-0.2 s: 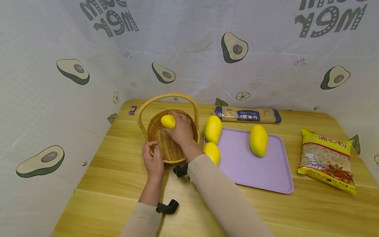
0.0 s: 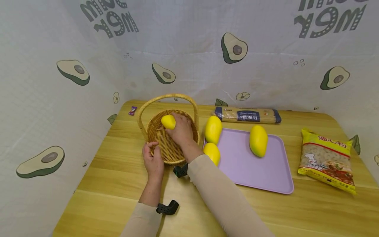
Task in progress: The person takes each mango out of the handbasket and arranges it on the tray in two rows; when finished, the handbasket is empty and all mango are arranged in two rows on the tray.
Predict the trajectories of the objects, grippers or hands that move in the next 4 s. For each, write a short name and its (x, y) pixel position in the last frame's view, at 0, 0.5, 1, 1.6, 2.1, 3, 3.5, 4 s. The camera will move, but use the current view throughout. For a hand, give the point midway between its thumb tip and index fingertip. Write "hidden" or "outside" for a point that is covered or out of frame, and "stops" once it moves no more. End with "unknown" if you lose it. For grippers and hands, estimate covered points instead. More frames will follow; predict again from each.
yellow mango: (169, 122) (169, 123) (169, 117) (166, 131) (179, 146) (229, 155) (251, 164) (256, 168)
right hand: (175, 121) (176, 122) (175, 117) (171, 131) (184, 146) (234, 151) (257, 158) (263, 162)

